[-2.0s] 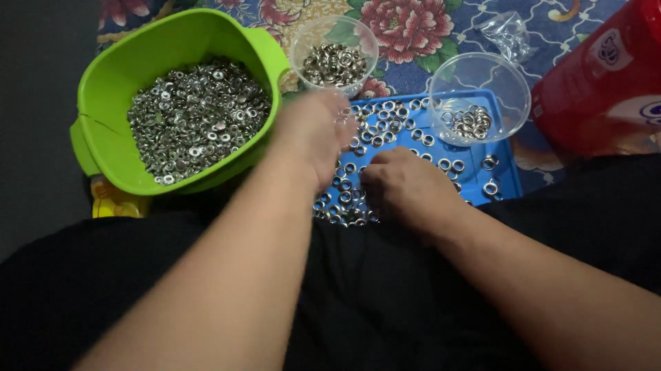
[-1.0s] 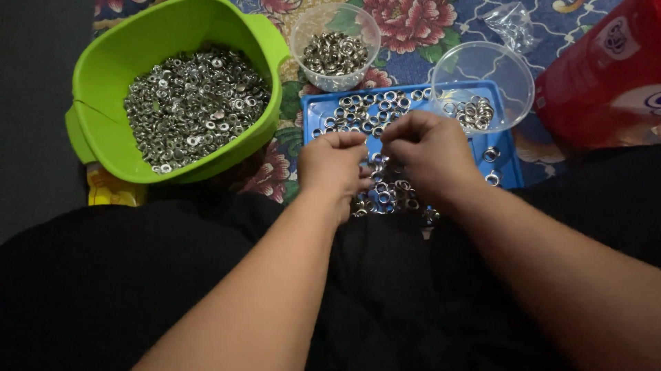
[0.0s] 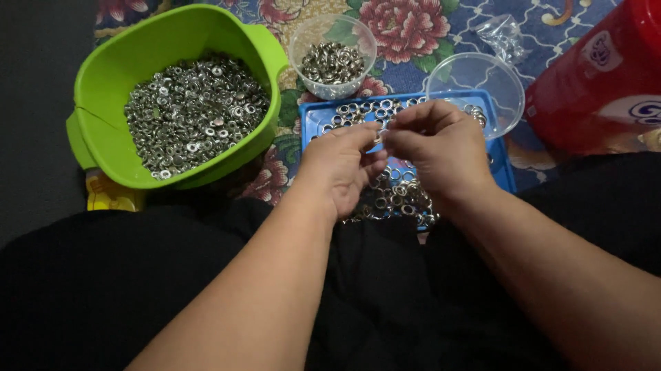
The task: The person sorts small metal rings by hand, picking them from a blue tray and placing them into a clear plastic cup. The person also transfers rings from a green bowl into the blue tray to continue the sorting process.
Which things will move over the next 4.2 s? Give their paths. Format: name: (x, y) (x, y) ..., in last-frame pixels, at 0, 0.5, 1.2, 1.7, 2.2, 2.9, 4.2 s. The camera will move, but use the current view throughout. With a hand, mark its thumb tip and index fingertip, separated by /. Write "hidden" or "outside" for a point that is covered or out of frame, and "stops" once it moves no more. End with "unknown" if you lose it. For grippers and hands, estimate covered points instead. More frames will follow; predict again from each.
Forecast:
small silver metal ring: (383, 132) (459, 99) hidden hidden hidden hidden hidden
small silver metal ring: hidden hidden (387, 115) (356, 117) hidden hidden hidden
small bunch of silver metal rings: hidden hidden hidden hidden hidden (376, 137) (350, 147)
left hand: (374, 133)/(376, 124) (380, 108)/(377, 96) (379, 124)/(385, 104) (348, 111)/(351, 112) (335, 101)/(332, 101) (367, 134)/(365, 133) (349, 127)/(351, 139)
right hand: (389, 137)/(400, 119) (436, 102)/(429, 83) (400, 116)/(392, 106) (392, 142)/(384, 124) (376, 191)/(365, 183) (386, 128)/(384, 126) (393, 137)/(383, 119)

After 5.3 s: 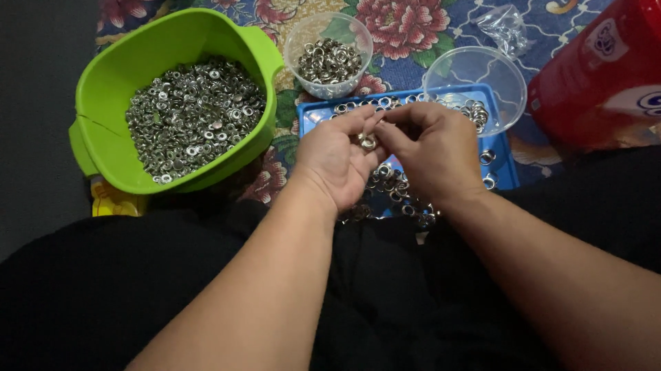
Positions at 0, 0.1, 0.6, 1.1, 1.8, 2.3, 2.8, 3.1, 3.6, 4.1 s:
small bunch of silver metal rings: (366, 141) (367, 141) (365, 133) (364, 128) (367, 162) (353, 178) (369, 168) (368, 167) hidden hidden
left hand: (360, 119)/(364, 106) (364, 119)/(367, 106) (357, 102)/(375, 103) (363, 97)/(374, 106) (377, 138)/(373, 133) (362, 146)/(365, 151) (381, 146)/(379, 146) (371, 137)/(373, 140) (274, 31)/(290, 40) (378, 157)/(376, 148)
right hand: (380, 130)/(381, 121) (384, 126)/(381, 119) (393, 126)/(376, 117) (381, 119)/(377, 121) (383, 147)/(377, 142) (398, 155)/(375, 132) (394, 158)/(390, 78) (395, 158)/(377, 85) (391, 192)/(377, 164) (396, 159)/(383, 153)

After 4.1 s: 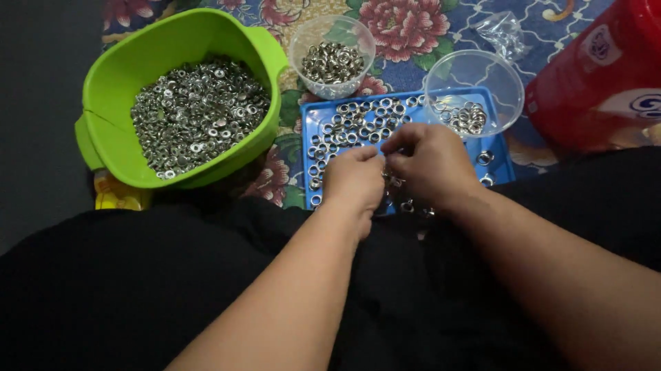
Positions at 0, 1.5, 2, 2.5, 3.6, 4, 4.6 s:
small silver metal ring: hidden (388, 139) (384, 130) (452, 112) hidden hidden hidden
left hand: (377, 157)/(375, 149) (380, 138)/(367, 131) (379, 134)/(374, 132) (364, 188)/(359, 170) (376, 148)/(374, 138) (362, 144)/(350, 124) (371, 146)/(372, 140)
right hand: (394, 160)/(382, 154) (391, 133)/(403, 107) (384, 131)/(383, 120) (432, 123)/(429, 103) (393, 145)/(381, 130) (390, 148)/(390, 121) (391, 138)/(383, 123)

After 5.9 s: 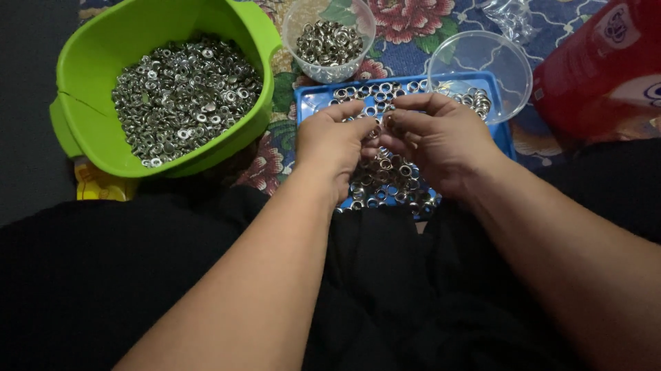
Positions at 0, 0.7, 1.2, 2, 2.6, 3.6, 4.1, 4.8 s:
left hand: (369, 120)/(358, 107) (378, 136)/(373, 123) (377, 124)/(357, 118) (367, 120)/(359, 117) (355, 115)/(351, 115) (352, 73)/(354, 62) (371, 126)/(367, 118) (331, 159)/(337, 144)
right hand: (393, 115)/(399, 103) (381, 117)/(392, 107) (376, 132)/(375, 123) (375, 131)/(375, 124) (387, 126)/(386, 109) (385, 128)/(393, 124) (381, 128)/(392, 110) (375, 167)/(359, 161)

